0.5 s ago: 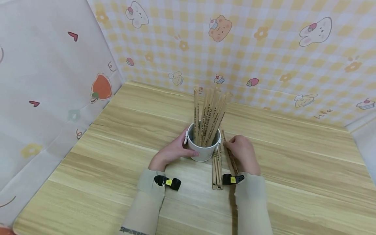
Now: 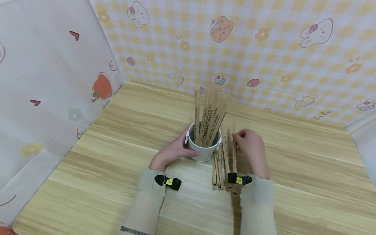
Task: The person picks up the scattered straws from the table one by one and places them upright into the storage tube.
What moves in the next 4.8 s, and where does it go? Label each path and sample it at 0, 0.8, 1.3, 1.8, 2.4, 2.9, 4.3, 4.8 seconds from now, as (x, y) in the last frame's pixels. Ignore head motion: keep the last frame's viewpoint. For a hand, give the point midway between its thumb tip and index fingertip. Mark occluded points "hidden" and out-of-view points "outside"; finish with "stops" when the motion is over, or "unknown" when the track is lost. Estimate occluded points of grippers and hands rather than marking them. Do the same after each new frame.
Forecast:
paper-wrapped straw: (234, 159) (253, 121) (266, 115) (246, 116) (223, 122) (218, 124) hidden hidden
right hand: (233, 137) (257, 113) (272, 110) (252, 110) (227, 117) (220, 122) (218, 140) (221, 145)

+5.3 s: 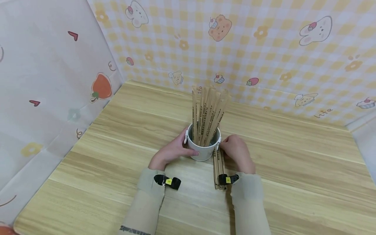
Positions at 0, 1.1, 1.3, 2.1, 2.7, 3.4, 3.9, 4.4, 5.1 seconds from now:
paper-wrapped straw: (223, 158) (232, 146) (236, 140) (272, 106) (236, 114) (218, 120) (215, 121) (215, 120) hidden
right hand: (221, 148) (231, 131) (237, 125) (265, 109) (235, 113) (220, 121) (219, 122) (225, 122) (218, 133)

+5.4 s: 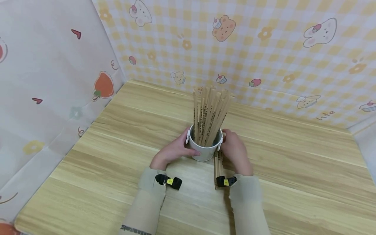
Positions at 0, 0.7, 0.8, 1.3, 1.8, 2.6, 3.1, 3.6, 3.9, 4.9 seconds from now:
paper-wrapped straw: hidden (223, 157) (224, 157) (227, 150) (238, 131) (271, 110) (257, 109) (233, 116) (225, 119) (218, 121)
right hand: (219, 135) (220, 139) (221, 138) (226, 132) (240, 119) (267, 110) (252, 110) (233, 114) (227, 118) (221, 123)

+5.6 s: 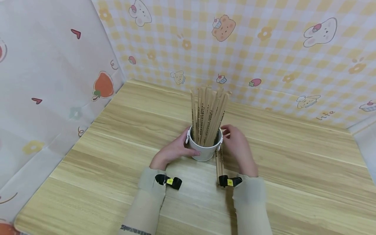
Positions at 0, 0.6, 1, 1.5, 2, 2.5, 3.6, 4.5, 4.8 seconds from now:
paper-wrapped straw: hidden hidden (222, 158) (222, 158) (225, 155) (229, 147) (273, 110) (235, 112) (225, 117)
right hand: (219, 130) (218, 136) (219, 141) (221, 147) (224, 142) (229, 134) (271, 110) (233, 111) (225, 116)

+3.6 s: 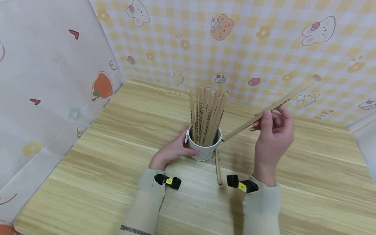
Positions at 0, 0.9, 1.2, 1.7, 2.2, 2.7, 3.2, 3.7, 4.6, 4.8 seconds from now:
paper-wrapped straw: (271, 109) (234, 111) (223, 116) (216, 120) (216, 120) (216, 120) hidden hidden hidden hidden
paper-wrapped straw: hidden hidden hidden hidden hidden hidden (219, 159) (221, 159) (231, 148) (236, 142)
right hand: (269, 109) (232, 111) (224, 115) (216, 123) (219, 123) (223, 126) (217, 134) (216, 137) (227, 134) (233, 128)

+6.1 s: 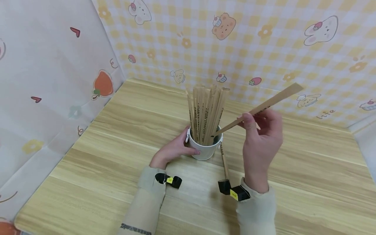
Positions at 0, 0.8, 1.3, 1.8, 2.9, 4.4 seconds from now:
paper-wrapped straw: (257, 110) (220, 119) (215, 121) (215, 119) hidden hidden
paper-wrapped straw: (223, 153) (223, 153) (223, 153) (223, 153) (223, 153) (228, 146)
right hand: (248, 111) (220, 118) (215, 124) (232, 114) (224, 134) (227, 134)

